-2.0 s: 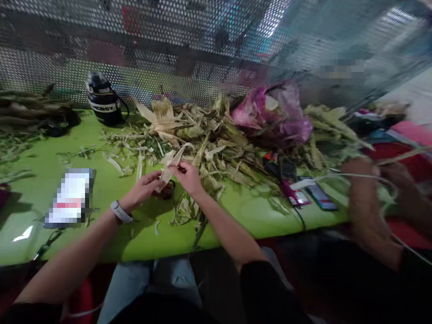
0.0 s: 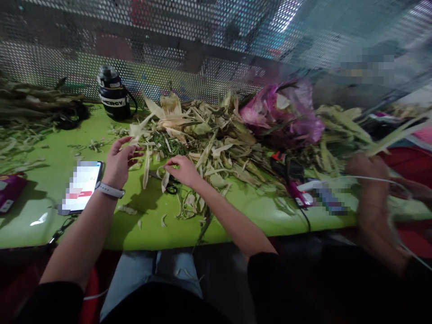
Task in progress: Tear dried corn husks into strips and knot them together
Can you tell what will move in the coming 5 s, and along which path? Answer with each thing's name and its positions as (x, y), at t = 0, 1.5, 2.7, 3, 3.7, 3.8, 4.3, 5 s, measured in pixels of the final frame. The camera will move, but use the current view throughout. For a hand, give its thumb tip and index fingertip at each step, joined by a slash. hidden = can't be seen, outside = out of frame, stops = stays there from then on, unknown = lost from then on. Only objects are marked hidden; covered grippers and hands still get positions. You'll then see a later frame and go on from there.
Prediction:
pale corn husk piece: (137, 133) (167, 152) (92, 117) (90, 117) (128, 135) (130, 135) (129, 137) (134, 127)
long tan corn husk bundle: (163, 116) (163, 116) (163, 116) (163, 116) (154, 125) (149, 128) (145, 135) (151, 148)
left hand: (137, 148)/(132, 139) (168, 160)/(170, 167) (114, 137)/(112, 130) (113, 136)/(111, 131) (143, 150)/(144, 146) (146, 151)/(145, 148) (151, 160)/(142, 149) (151, 156)/(148, 140)
right hand: (164, 165)/(165, 168) (174, 154)/(175, 156) (168, 142)/(166, 143) (156, 139)/(153, 143) (166, 146)/(159, 141) (163, 154)/(154, 148) (159, 165)/(152, 164) (160, 148)/(159, 148)

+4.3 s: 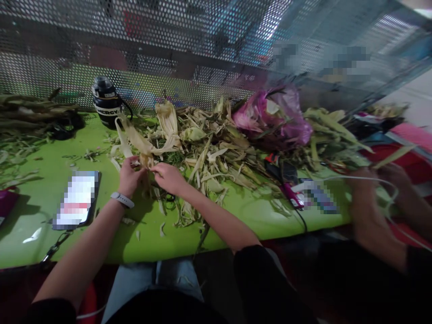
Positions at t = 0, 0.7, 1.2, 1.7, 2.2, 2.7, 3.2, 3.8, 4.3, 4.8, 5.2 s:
pale corn husk piece: (126, 147) (130, 137) (160, 151) (164, 163) (164, 165) (163, 167) (166, 163) (173, 151) (163, 175) (162, 174) (165, 171)
long tan corn husk bundle: (142, 145) (148, 157) (147, 155) (146, 154) (145, 153) (146, 154) (145, 152) (149, 154) (147, 150) stops
left hand: (148, 169)/(139, 159) (148, 165)/(145, 150) (159, 171)/(162, 161) (160, 171)/(162, 157) (161, 171)/(162, 157) (160, 171)/(162, 156) (158, 167)/(163, 158) (160, 151)/(156, 146) (164, 178)/(165, 172) (161, 171)/(166, 177) (163, 181)/(166, 180)
right hand: (157, 174)/(149, 172) (157, 157)/(156, 157) (167, 166)/(163, 164) (170, 172)/(171, 172) (171, 174)/(173, 173) (162, 177)/(169, 174) (167, 171)/(170, 172) (182, 157)/(179, 160) (171, 177)/(161, 175) (168, 178)/(158, 173) (173, 172)/(163, 166)

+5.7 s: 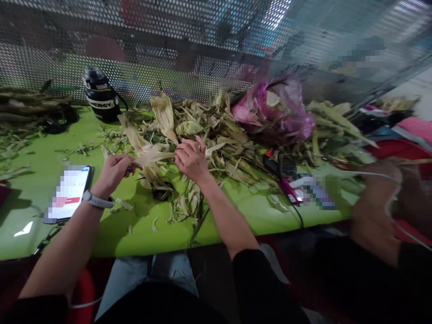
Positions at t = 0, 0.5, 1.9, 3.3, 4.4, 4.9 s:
pale corn husk piece: (152, 157) (161, 170) (136, 175) (134, 173) (140, 186) (139, 184)
left hand: (132, 163)/(137, 168) (152, 184)/(162, 164) (122, 148)/(130, 158) (126, 149)/(137, 156) (129, 156)/(131, 158) (127, 156)/(127, 158)
right hand: (177, 155)/(173, 155) (156, 180)/(154, 161) (142, 192)/(139, 194) (146, 188)/(149, 188) (148, 187)/(144, 180) (151, 187)/(150, 184)

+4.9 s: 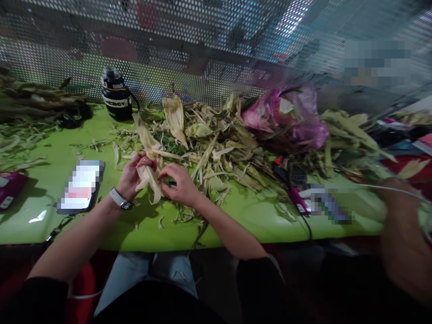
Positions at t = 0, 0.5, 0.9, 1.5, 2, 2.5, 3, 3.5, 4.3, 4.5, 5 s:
pale corn husk piece: (149, 181) (149, 180) (145, 180) (144, 181) (138, 179) (149, 181) (150, 176) (150, 175) (150, 177) (146, 176) (140, 169)
left hand: (139, 153)/(140, 154) (138, 153)/(140, 154) (143, 155)/(146, 157) (136, 150)/(139, 153) (121, 139)/(125, 143) (138, 149)/(144, 153) (147, 155)/(154, 160) (144, 157)/(158, 161) (140, 152)/(154, 159) (136, 147)/(150, 154) (125, 138)/(138, 145)
right hand: (160, 184)/(159, 181) (160, 188)/(161, 182) (154, 185)/(151, 183) (155, 189)/(160, 180) (161, 196)/(156, 200) (164, 175)/(164, 176) (151, 186)/(156, 174) (155, 182)/(155, 181) (151, 184)/(152, 191) (151, 192)/(147, 199) (150, 189)/(146, 195)

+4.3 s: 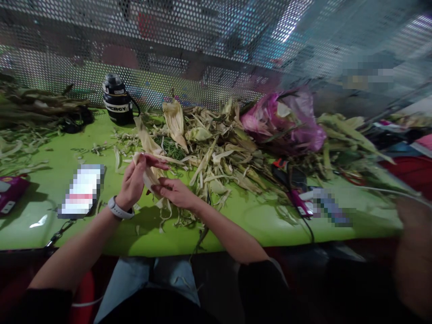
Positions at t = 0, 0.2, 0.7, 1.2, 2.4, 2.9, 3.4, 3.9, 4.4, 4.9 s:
pale corn husk piece: (151, 181) (148, 179) (141, 172) (141, 172) (142, 178) (146, 183) (145, 181) (143, 179) (143, 154) (162, 151)
left hand: (142, 156)/(156, 162) (138, 151)/(152, 158) (127, 142)/(140, 149) (123, 143)/(136, 147) (121, 147)/(125, 148) (129, 153)/(133, 152) (127, 150)/(135, 152) (125, 146)/(133, 151) (131, 143)/(146, 148) (169, 171)/(173, 173)
right hand: (153, 188)/(153, 195) (153, 195)/(149, 203) (152, 192)/(147, 198) (154, 188)/(152, 198) (152, 190)/(151, 197) (156, 198)/(164, 202) (151, 189)/(158, 176) (149, 191)/(151, 197) (155, 180)/(158, 190) (165, 170)/(166, 178)

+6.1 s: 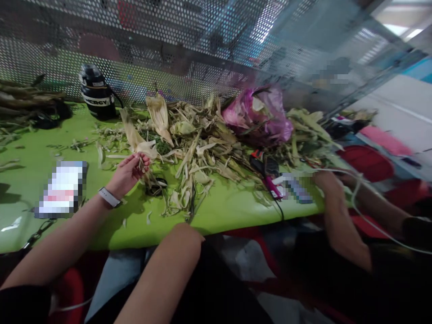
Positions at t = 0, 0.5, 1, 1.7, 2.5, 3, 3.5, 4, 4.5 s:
pale corn husk piece: (146, 149) (147, 150) (134, 147) (132, 142) (144, 150) (144, 151) (150, 158) (155, 162) (158, 164)
thin corn husk strip: hidden hidden hidden (159, 155) (157, 166) (165, 159) (158, 166) (154, 171) (159, 173)
left hand: (141, 157)/(142, 157) (140, 156)/(142, 156) (128, 148)/(130, 148) (129, 148)/(130, 149) (143, 159)/(144, 160) (142, 158)/(143, 160) (148, 166)/(150, 168) (156, 175)/(158, 176) (156, 176)/(155, 179)

